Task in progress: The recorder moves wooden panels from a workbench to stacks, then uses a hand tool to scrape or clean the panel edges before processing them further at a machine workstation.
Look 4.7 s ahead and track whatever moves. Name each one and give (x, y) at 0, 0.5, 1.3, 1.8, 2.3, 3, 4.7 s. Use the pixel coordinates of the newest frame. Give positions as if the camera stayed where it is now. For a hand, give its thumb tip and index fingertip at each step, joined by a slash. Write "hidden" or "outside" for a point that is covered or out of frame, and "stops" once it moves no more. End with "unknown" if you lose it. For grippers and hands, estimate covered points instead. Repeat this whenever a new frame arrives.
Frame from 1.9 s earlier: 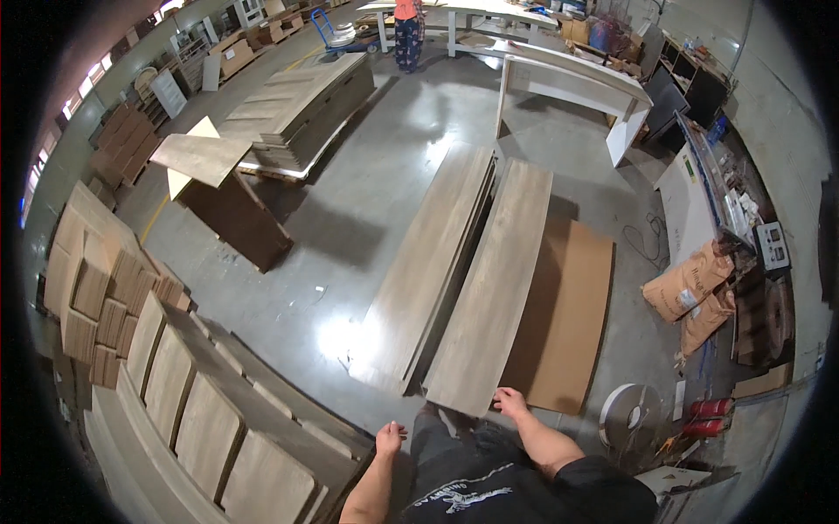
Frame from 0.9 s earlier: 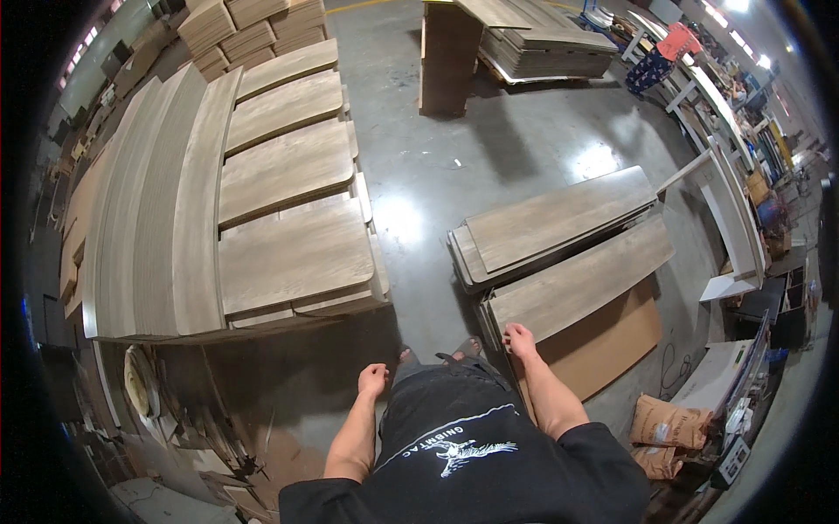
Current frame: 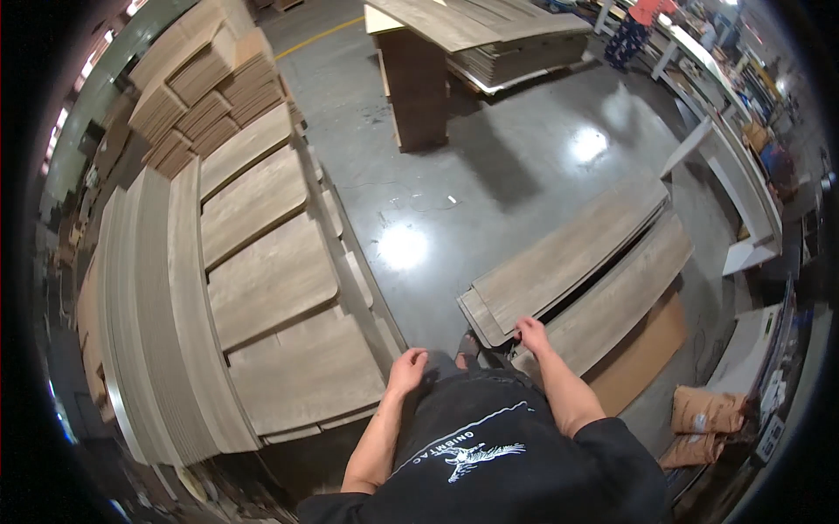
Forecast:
left hand: (425, 353)/(424, 351) (399, 275)/(401, 281) (439, 167)/(438, 173) (486, 147)/(484, 152) (538, 168)/(537, 170) (488, 246)/(486, 245) (499, 499)/(501, 492)
right hand: (518, 321)/(515, 322) (498, 277)/(496, 278) (503, 230)/(502, 238) (538, 226)/(534, 231) (428, 260)/(427, 267) (388, 287)/(386, 291) (379, 468)/(381, 466)

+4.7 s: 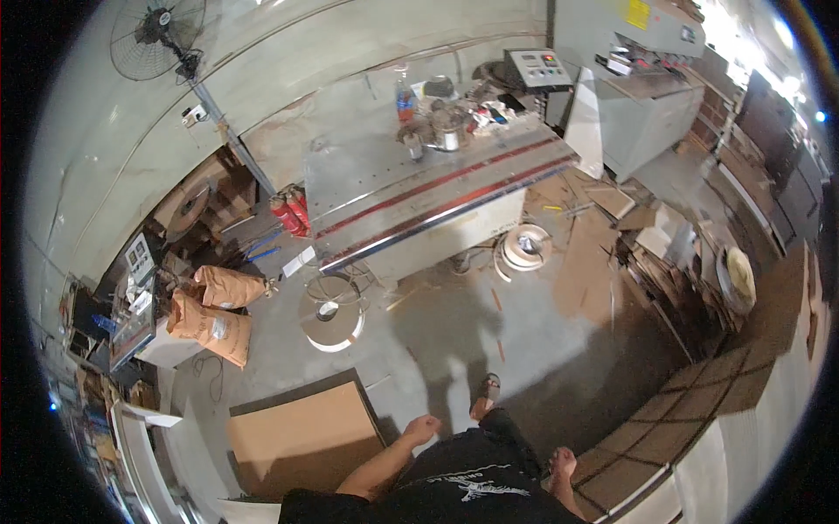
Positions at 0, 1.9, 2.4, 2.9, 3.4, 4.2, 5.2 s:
blue and black utility knife: hidden (540, 123) (409, 142) (331, 183) (321, 175) (328, 173) (311, 160)
left hand: (435, 417)/(432, 418) (396, 171)/(396, 174) (366, 172)/(363, 170) (329, 187)/(316, 186) (319, 177)/(309, 180) (329, 174)/(318, 176) (313, 160)/(303, 165)
right hand: (557, 442)/(555, 440) (536, 114)/(536, 119) (408, 135)/(411, 144) (337, 192)/(327, 190) (324, 181)/(319, 180) (330, 175)/(325, 176) (314, 165)/(311, 166)

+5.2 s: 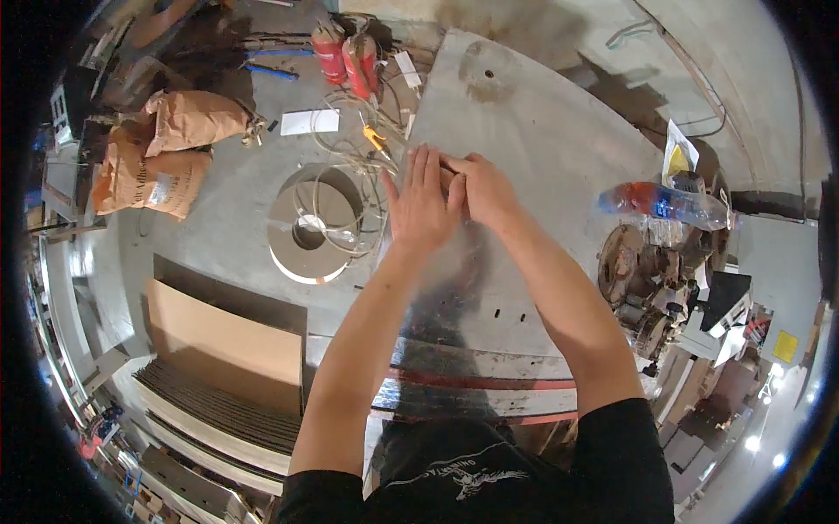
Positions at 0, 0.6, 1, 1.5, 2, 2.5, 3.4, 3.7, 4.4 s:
blue and black utility knife: (452, 165) (463, 212) (466, 186) (474, 183) (491, 163) (454, 400) (500, 360) (477, 353) (489, 283)
left hand: (460, 189)/(429, 155) (468, 222)/(442, 186) (467, 202)/(443, 168) (474, 194)/(452, 158) (468, 196)/(441, 146) (409, 368)/(412, 363) (355, 362)/(335, 333) (445, 338)/(441, 315) (303, 296)/(293, 296)
right hand: (452, 187)/(442, 167) (464, 221)/(456, 199) (464, 198)/(455, 176) (470, 187)/(464, 166) (491, 176)/(491, 158) (458, 384)/(444, 391) (513, 355)/(499, 346) (487, 342)/(474, 340) (500, 287)/(489, 281)

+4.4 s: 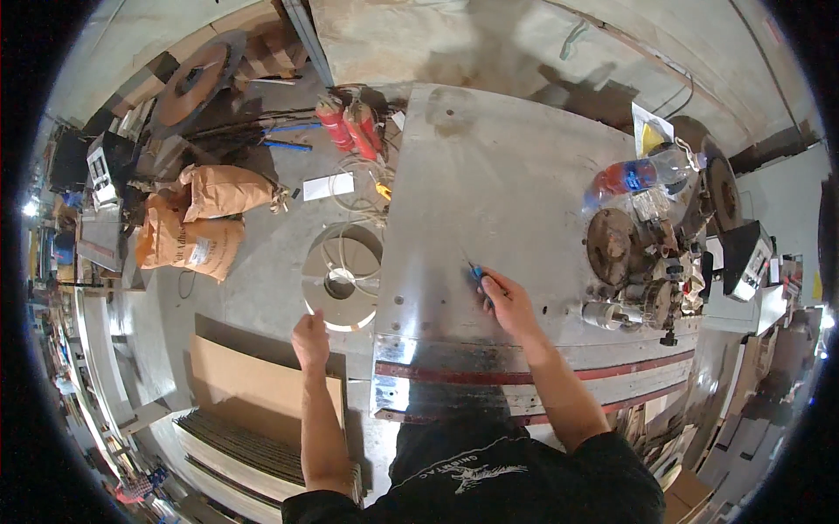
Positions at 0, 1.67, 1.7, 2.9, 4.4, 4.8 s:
blue and black utility knife: (478, 279) (470, 233) (475, 244) (464, 397) (516, 246) (505, 253)
left hand: (327, 313)/(319, 315) (469, 239)/(454, 214) (474, 253)/(459, 227) (419, 355)/(424, 363) (518, 262)/(504, 233) (504, 266)/(492, 237)
right hand: (487, 280)/(480, 279) (468, 220)/(465, 212) (473, 233)/(470, 223) (473, 383)/(460, 397) (515, 259)/(513, 237) (504, 262)/(499, 240)

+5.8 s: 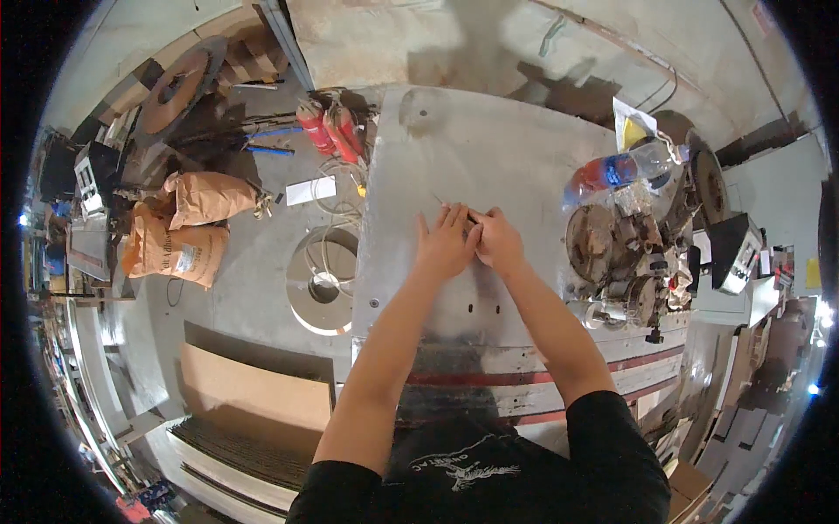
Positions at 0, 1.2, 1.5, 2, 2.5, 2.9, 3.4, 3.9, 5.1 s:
blue and black utility knife: (473, 219) (454, 387) (462, 387) (438, 430) (465, 367) (435, 292) (409, 174) (408, 148) (405, 206)
left hand: (476, 237)/(461, 211) (387, 364)/(394, 370) (336, 387)/(324, 379) (389, 387)/(392, 391) (337, 379)/(337, 384) (371, 318)/(351, 290) (414, 192)/(397, 165) (418, 172)/(400, 148) (393, 228)/(382, 201)
right hand: (470, 236)/(468, 216) (451, 361)/(438, 374) (464, 352)/(446, 366) (433, 402)/(425, 415) (478, 338)/(453, 351) (438, 292)/(435, 279) (417, 181)/(412, 168) (412, 159)/(410, 153) (398, 212)/(395, 207)

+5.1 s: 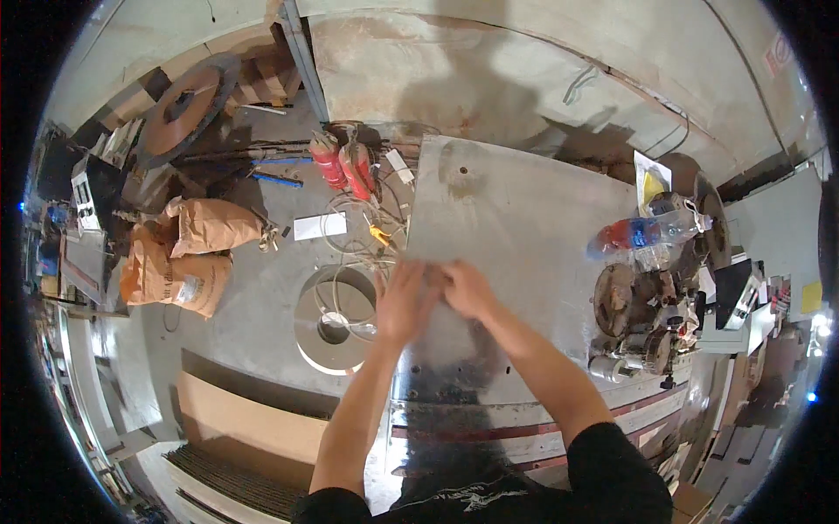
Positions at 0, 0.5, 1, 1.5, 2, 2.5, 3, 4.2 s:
blue and black utility knife: (443, 275) (442, 455) (529, 454) (650, 407) (688, 369) (688, 369) (688, 369) hidden
left hand: (428, 296)/(415, 267) (407, 443)/(408, 440) (440, 453)/(432, 461) (511, 488)/(511, 469) unknown
right hand: (433, 280)/(428, 273) (445, 458)/(440, 453) (539, 431)/(517, 438) (661, 393)/(649, 388) (628, 435)/(631, 429) (540, 501)/(537, 500) outside/(497, 523) outside

